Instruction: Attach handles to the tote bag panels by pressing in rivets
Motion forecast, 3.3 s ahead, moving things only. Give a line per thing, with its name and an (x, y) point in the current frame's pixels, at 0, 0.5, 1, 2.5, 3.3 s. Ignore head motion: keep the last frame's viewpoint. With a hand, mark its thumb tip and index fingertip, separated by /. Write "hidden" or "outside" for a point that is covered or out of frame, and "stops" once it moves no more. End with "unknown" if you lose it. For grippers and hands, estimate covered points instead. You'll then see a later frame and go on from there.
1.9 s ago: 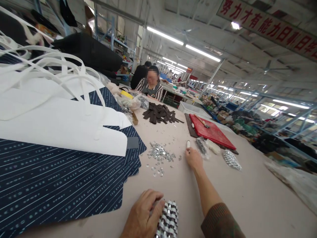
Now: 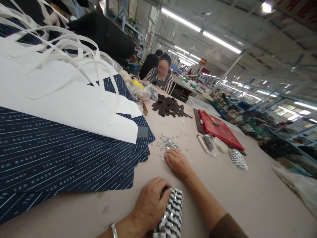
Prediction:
bundle of black-and-white rivet strips: (171, 213) (171, 213) (171, 213) (167, 208) (167, 210)
pile of small silver washers: (168, 145) (174, 155) stops
left hand: (169, 189)/(173, 192) (171, 195)/(173, 193) (172, 195)/(172, 191) (176, 204)/(175, 185) (176, 191)/(176, 195)
right hand: (166, 156)/(163, 157) (190, 189)/(189, 181) unknown

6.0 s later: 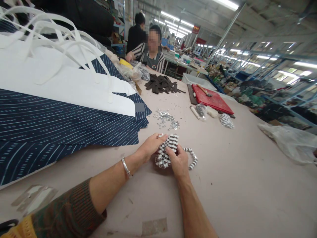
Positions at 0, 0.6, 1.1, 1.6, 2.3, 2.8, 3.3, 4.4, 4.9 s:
bundle of black-and-white rivet strips: (167, 151) (171, 149) (171, 149) (171, 151) (170, 151) (168, 152) (180, 151) (186, 152) (185, 150)
left hand: (170, 136)/(168, 139) (171, 141)/(169, 145) (173, 145)/(172, 143) (172, 144)/(171, 143) (170, 141)/(170, 142) (167, 139)/(168, 145) unknown
right hand: (168, 147)/(168, 146) (174, 145)/(173, 143) (175, 145)/(174, 143) (179, 146)/(174, 145) (177, 146)/(173, 147) (176, 147)/(171, 149) (187, 145)/(182, 146) (195, 145)/(187, 145) (195, 144)/(188, 143)

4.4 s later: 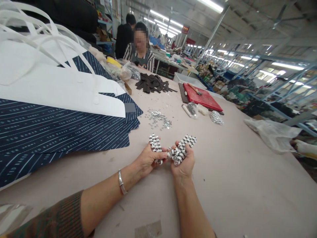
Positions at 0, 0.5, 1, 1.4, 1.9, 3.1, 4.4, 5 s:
left hand: (168, 155)/(159, 140) (169, 154)/(160, 140) (169, 151)/(159, 142) (169, 150)/(160, 143) (169, 154)/(163, 143) (166, 158)/(160, 140) (160, 145)/(160, 140) (160, 144)/(160, 140)
right hand: (186, 144)/(179, 144) (186, 143)/(179, 142) (180, 143)/(177, 141) (177, 144)/(175, 141) (171, 146)/(173, 143) (175, 145)/(175, 143) unknown

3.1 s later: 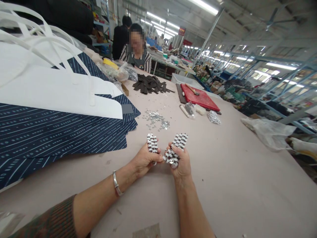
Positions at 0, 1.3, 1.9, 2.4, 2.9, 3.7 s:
left hand: (164, 159)/(158, 141) (158, 146)/(158, 140) (157, 145)/(158, 141) (157, 144)/(158, 141) (156, 143)/(158, 141) (154, 141)/(159, 141)

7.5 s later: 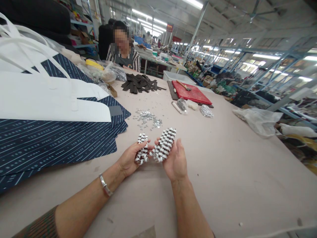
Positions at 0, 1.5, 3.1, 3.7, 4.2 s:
bundle of black-and-white rivet strips: (162, 146) (162, 146) (154, 150) (185, 116) (183, 116)
right hand: (178, 137)/(163, 138) (167, 147)/(165, 136) (145, 154)/(152, 141) (178, 120)/(182, 111) (176, 121)/(176, 115)

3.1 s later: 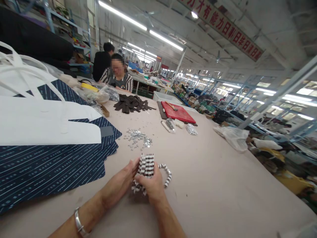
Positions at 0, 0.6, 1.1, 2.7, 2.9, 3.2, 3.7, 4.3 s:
bundle of black-and-white rivet strips: (145, 172) (173, 135) stops
long black-and-white rivet strip: (167, 172) (167, 172) (167, 172) hidden (136, 181) (135, 184) (133, 182) (122, 204)
white-handled hand tool: (165, 126) (165, 126) (165, 126) hidden hidden (166, 152) (164, 188) (173, 195)
right hand: (136, 177)/(143, 162) (167, 140)/(171, 132) (165, 141)/(166, 134) unknown

